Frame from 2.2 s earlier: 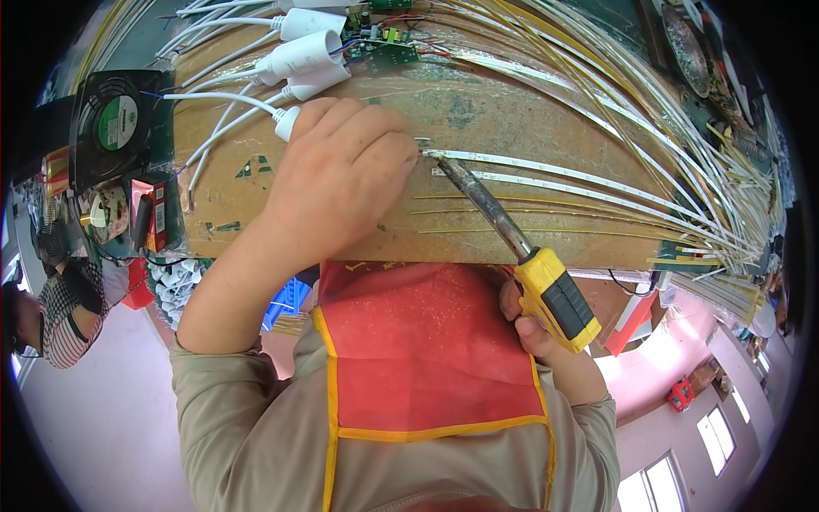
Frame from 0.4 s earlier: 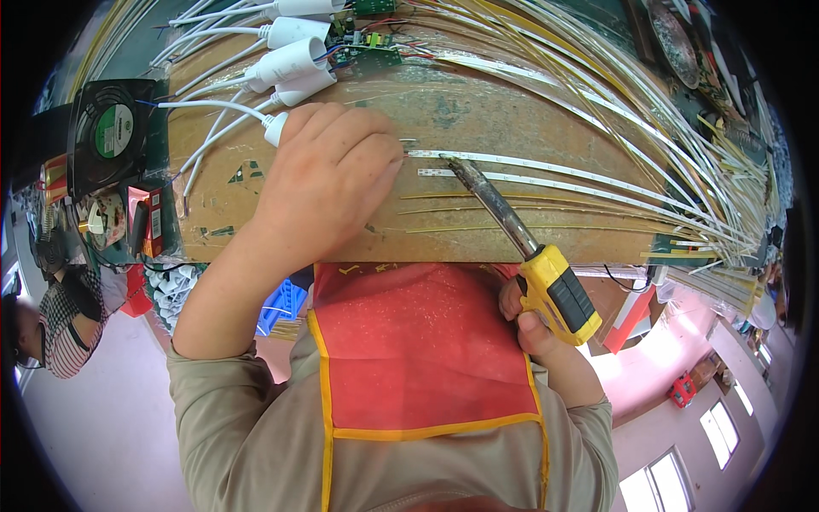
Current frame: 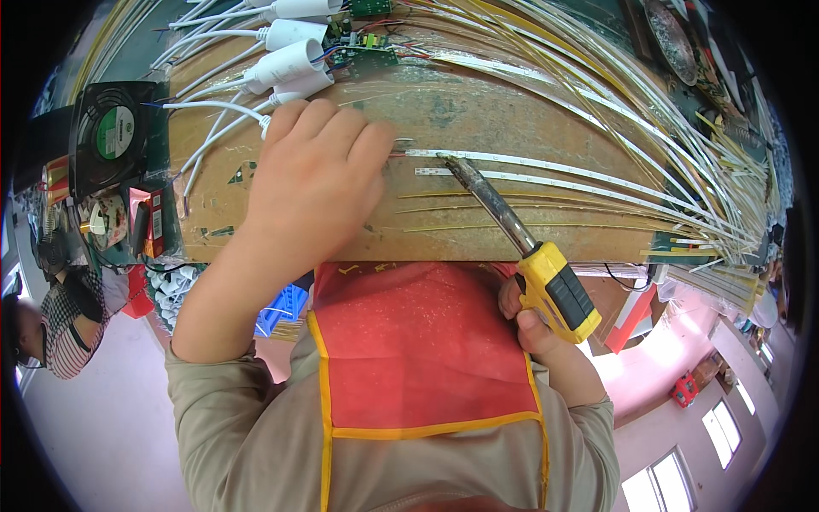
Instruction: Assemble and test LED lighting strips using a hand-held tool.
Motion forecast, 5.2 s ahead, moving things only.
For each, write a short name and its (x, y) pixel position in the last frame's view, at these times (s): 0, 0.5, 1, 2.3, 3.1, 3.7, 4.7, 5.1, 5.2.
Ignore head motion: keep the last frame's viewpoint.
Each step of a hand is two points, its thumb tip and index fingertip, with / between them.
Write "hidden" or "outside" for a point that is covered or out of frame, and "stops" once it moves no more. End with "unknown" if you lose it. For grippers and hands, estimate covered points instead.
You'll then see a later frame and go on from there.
yellow soldering gun: (540, 262) (537, 261) (536, 260) (528, 260) (643, 221) stops
white end cap with cable and driver board: (269, 127) (273, 130) (277, 130) (283, 128) (281, 128) (282, 129) (294, 111) (300, 103) (300, 103)
left hand: (363, 157)/(384, 134) (391, 155)/(390, 140) (392, 157)/(389, 148) (392, 157)/(393, 147) (393, 158)/(391, 148) (392, 158)/(389, 148) (384, 123)/(384, 102) outside unknown
right hand: (510, 311)/(512, 294) (507, 311)/(508, 295) (507, 310)/(506, 294) (499, 315)/(507, 312) (600, 289)/(599, 208) stops

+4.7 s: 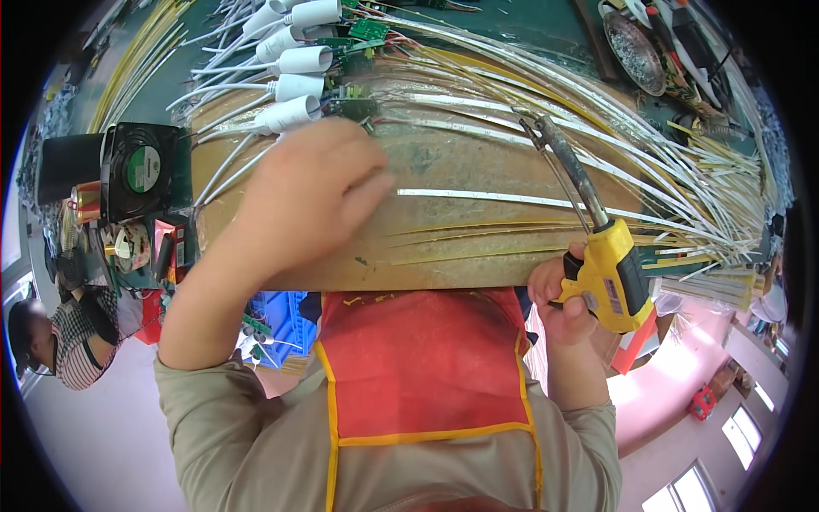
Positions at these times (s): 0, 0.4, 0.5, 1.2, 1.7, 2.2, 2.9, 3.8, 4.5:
yellow soldering gun: (607, 241) (607, 239) (609, 236) (614, 237) (613, 236) (598, 245) (518, 277) (522, 273) (531, 271)
left hand: (372, 173)/(371, 155) outside outside (305, 237)/(320, 199) (350, 209)/(362, 193) (360, 217)/(379, 198) (366, 203)/(388, 193) stops
right hand: (572, 308)/(566, 233) (574, 305)/(565, 234) (576, 305)/(567, 232) (581, 307)/(571, 231) (579, 307)/(570, 233) (562, 320)/(553, 242) (498, 333)/(512, 331) (502, 331)/(513, 329) (514, 329)/(514, 314)

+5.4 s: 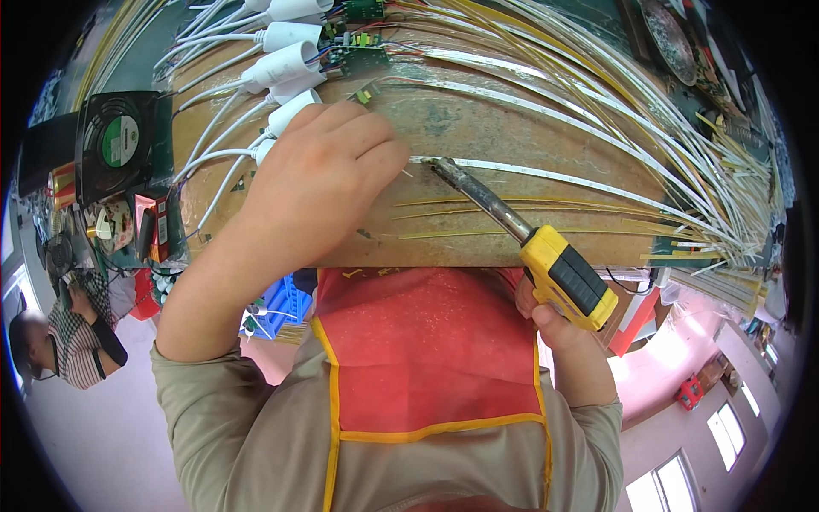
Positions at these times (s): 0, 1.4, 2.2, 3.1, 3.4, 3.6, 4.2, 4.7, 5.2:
yellow soldering gun: (541, 248) (540, 249) (551, 251) (541, 247) (542, 247) (543, 248) (542, 249) (596, 254) (668, 214)
left hand: (371, 171)/(395, 156) (387, 169)/(397, 158) stops
right hand: (524, 309)/(525, 294) (520, 311)/(522, 290) (529, 313)/(526, 305) (523, 309)/(524, 296) (523, 309)/(524, 295) (523, 309)/(525, 296) (522, 309)/(525, 296) (570, 329)/(555, 251) (634, 282)/(624, 201)

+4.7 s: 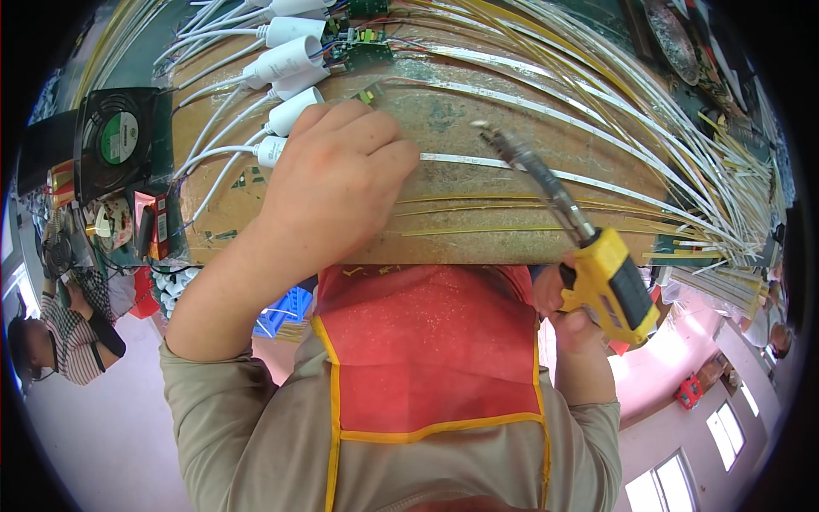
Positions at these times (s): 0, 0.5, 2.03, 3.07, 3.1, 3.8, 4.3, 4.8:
yellow soldering gun: (598, 252) (670, 213) (681, 232) (675, 224) stops
white end cap with cable and driver board: (273, 151) (271, 151) (295, 113) stops
white end cap with cable and driver board: hidden hidden hidden hidden hidden (268, 21) (257, 181) (260, 180)
white LED strip with yellow backing: (553, 229) (553, 229) (556, 226) (555, 211) stops
left hand: (389, 169)/(403, 156) (388, 167)/(401, 156) (437, 298)/(475, 250) (434, 183)/(480, 91) (431, 106)/(469, 27) (266, 20)/outside (336, 213)/(361, 166) (357, 195)/(382, 163)
right hand: (572, 327)/(556, 249) (636, 280)/(626, 199) (644, 291)/(633, 207) (641, 288)/(628, 207) (639, 289)/(627, 208) (634, 289)/(625, 209) (641, 282)/(632, 206) (639, 282)/(629, 203)

